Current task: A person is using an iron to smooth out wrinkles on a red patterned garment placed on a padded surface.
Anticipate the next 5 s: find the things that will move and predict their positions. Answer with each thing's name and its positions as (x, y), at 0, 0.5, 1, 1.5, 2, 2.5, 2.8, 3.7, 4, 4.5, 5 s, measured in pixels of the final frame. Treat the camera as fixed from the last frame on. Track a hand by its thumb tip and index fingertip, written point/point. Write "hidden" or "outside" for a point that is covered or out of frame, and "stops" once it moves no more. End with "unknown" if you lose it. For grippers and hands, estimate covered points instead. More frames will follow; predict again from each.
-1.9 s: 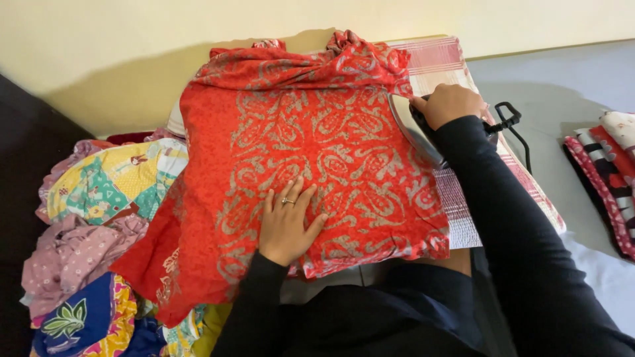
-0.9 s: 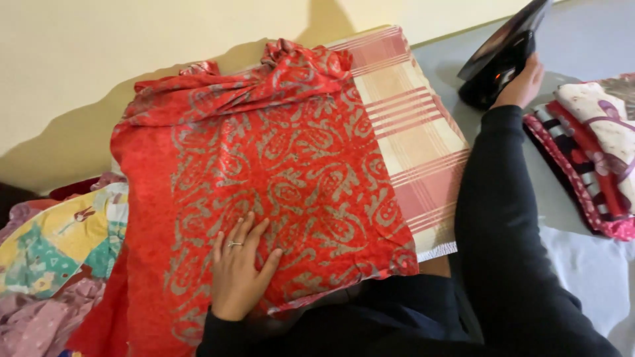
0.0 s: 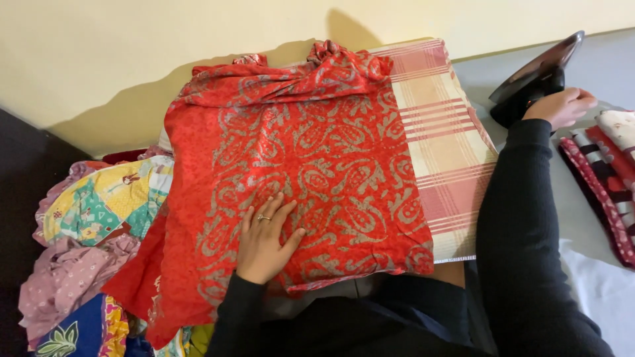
black and silver iron: (531, 84) (520, 99) (520, 99) (520, 99) (520, 99) (520, 99) (520, 99) (520, 99) (520, 99) (524, 103) (492, 106)
red patterned garment: (290, 174) (290, 174) (290, 174) (298, 171) (304, 163) (299, 142) (288, 145) (283, 163) (278, 172) stops
left hand: (303, 229)/(294, 203) (303, 228)/(294, 202) (276, 180)/(254, 159) (243, 147)/(241, 149) (234, 114)/(221, 102) (286, 102)/(280, 86) (286, 190)/(274, 168) (260, 252)/(265, 246) (268, 274)/(267, 267) (288, 281)/(281, 273) (210, 180)/(202, 170)
right hand: (576, 97)/(575, 92) (589, 78)/(587, 76) (390, 105)/(405, 97) (380, 103)/(387, 100) (393, 69)/(397, 71) (412, 66)/(426, 47) (413, 112)/(431, 133) (424, 182)/(437, 189) (464, 154)/(480, 153) (535, 114)/(556, 109) (490, 108)/(496, 118)

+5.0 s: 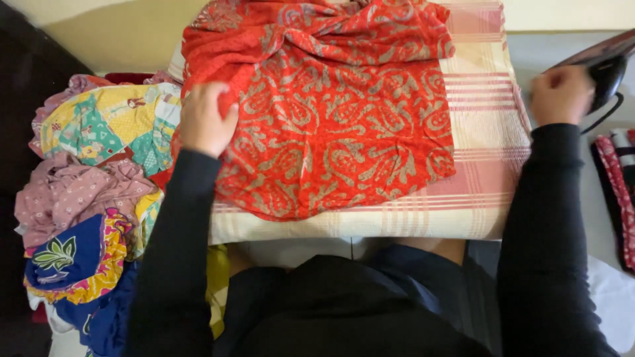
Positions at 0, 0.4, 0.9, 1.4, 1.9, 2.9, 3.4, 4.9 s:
black and silver iron: (598, 69) (598, 69) (598, 69) (598, 69) (553, 98) (449, 85) (445, 89) (413, 90)
red patterned garment: (316, 107) (319, 104) (323, 82) (305, 79) stops
left hand: (234, 105)/(228, 93) (259, 54)/(254, 38) (263, 19)/(264, 5) (278, 64)/(267, 35) (321, 167)/(317, 132) (315, 147)/(315, 155) (321, 161)/(315, 163) (197, 65)/(183, 69)
right hand: (541, 80)/(544, 92) (426, 57)/(437, 54) (465, 35)/(471, 34) (438, 126)/(441, 109) (539, 126)/(547, 115) (459, 48)/(465, 53) (459, 53)/(468, 59) (413, 70)/(439, 68)

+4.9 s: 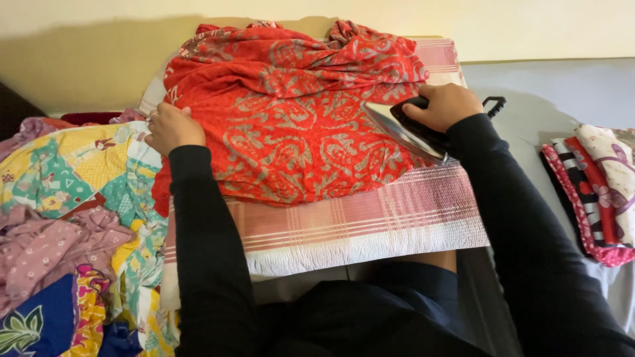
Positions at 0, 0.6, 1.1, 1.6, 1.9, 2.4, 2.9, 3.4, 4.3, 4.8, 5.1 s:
black and silver iron: (412, 127) (342, 114) (314, 118) (406, 107) (417, 120) (435, 144) (429, 114) (432, 146) (423, 142) (414, 142) (398, 155)
left hand: (186, 109)/(170, 114) (185, 108)/(170, 111) (187, 110)/(171, 111) (216, 104)/(204, 104) (355, 196)/(346, 170) (346, 199)/(348, 189) (334, 197)/(343, 190) (309, 196)/(307, 195) (281, 184)/(284, 199) (254, 199)/(259, 210) (223, 195)/(222, 199)
right hand: (403, 107)/(422, 104) (328, 99)/(344, 89) (298, 101)/(315, 94) (400, 74)/(422, 88) (413, 80)/(433, 95) (435, 101)/(458, 110) (442, 80)/(437, 81) (448, 119)/(440, 113) (420, 108)/(434, 118) (401, 111)/(415, 116) (383, 128)/(401, 129)

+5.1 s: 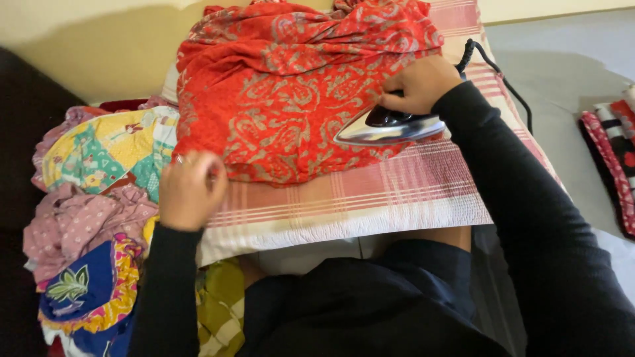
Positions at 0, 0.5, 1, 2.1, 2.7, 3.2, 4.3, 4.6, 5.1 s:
black and silver iron: (392, 124) (399, 94) (341, 94) (359, 99) (308, 160) (304, 166) (365, 76) (368, 94) (388, 155)
left hand: (219, 168)/(218, 172) (198, 101)/(178, 105) (176, 92)/(172, 100) (180, 92)/(175, 99) (182, 91)/(178, 96) (187, 92)/(184, 93) (207, 90)/(203, 88) (210, 93)/(209, 90) (247, 101)/(241, 95)
right hand: (379, 97)/(400, 97) (387, 62)/(406, 65) (323, 65)/(342, 64) (343, 66)/(361, 69) (292, 138)/(322, 134) (289, 146)/(317, 142) (350, 41)/(365, 41) (356, 61)/(376, 64) (380, 134)/(396, 131)

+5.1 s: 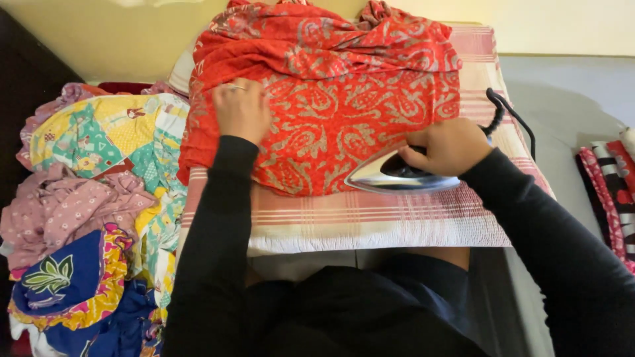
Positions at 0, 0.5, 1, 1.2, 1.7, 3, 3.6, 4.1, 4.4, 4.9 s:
black and silver iron: (407, 172) (431, 110) (432, 99) (430, 122) (462, 132) (443, 116) (419, 140) (414, 159) (398, 170) (345, 181)
left hand: (266, 102)/(261, 95) (352, 177)/(356, 139) (338, 152)/(332, 121) (325, 138)/(316, 113) (309, 130)/(294, 108) (302, 127)/(286, 105) (300, 128)/(286, 106) (299, 129)/(285, 105) (280, 128)/(259, 107) (217, 159)/(179, 169)
right hand: (403, 151)/(417, 149) (434, 69)/(451, 86) (431, 60)/(450, 78) (425, 88)/(449, 102) (459, 93)/(485, 112) (441, 81)/(466, 101) (407, 115)/(430, 122) (408, 143)/(425, 139) (389, 155)/(406, 150) (326, 163)/(349, 161)

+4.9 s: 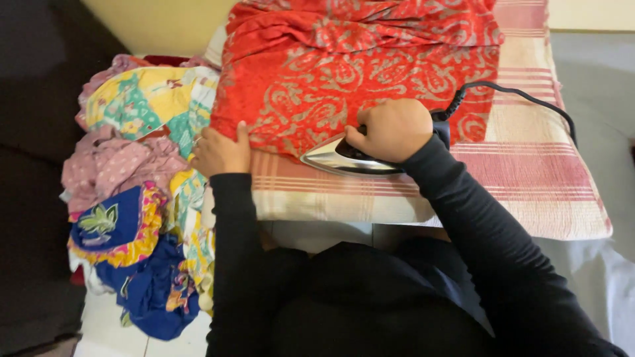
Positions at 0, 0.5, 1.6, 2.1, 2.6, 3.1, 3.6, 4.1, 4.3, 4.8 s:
black and silver iron: (365, 153) (426, 134) (386, 130) (413, 91) (413, 91) (413, 91) (413, 91) (413, 91) (406, 91) (398, 114)
left hand: (245, 126)/(211, 133) (213, 119)/(206, 125) (293, 147)/(283, 128) (292, 166)/(292, 145) (293, 159)/(290, 153) (300, 168)/(301, 155) (300, 170)/(300, 163) (301, 166)/(297, 161) (297, 164)/(295, 164) (293, 166)/(292, 166)
right hand: (346, 132)/(370, 132) (410, 99)/(431, 109) (367, 102)/(389, 102) (391, 83)/(401, 74) (358, 176)/(363, 144) (368, 159)/(365, 148) (368, 168)/(367, 162) (402, 109)/(399, 101) (404, 62)/(418, 56) (384, 81)/(407, 87)

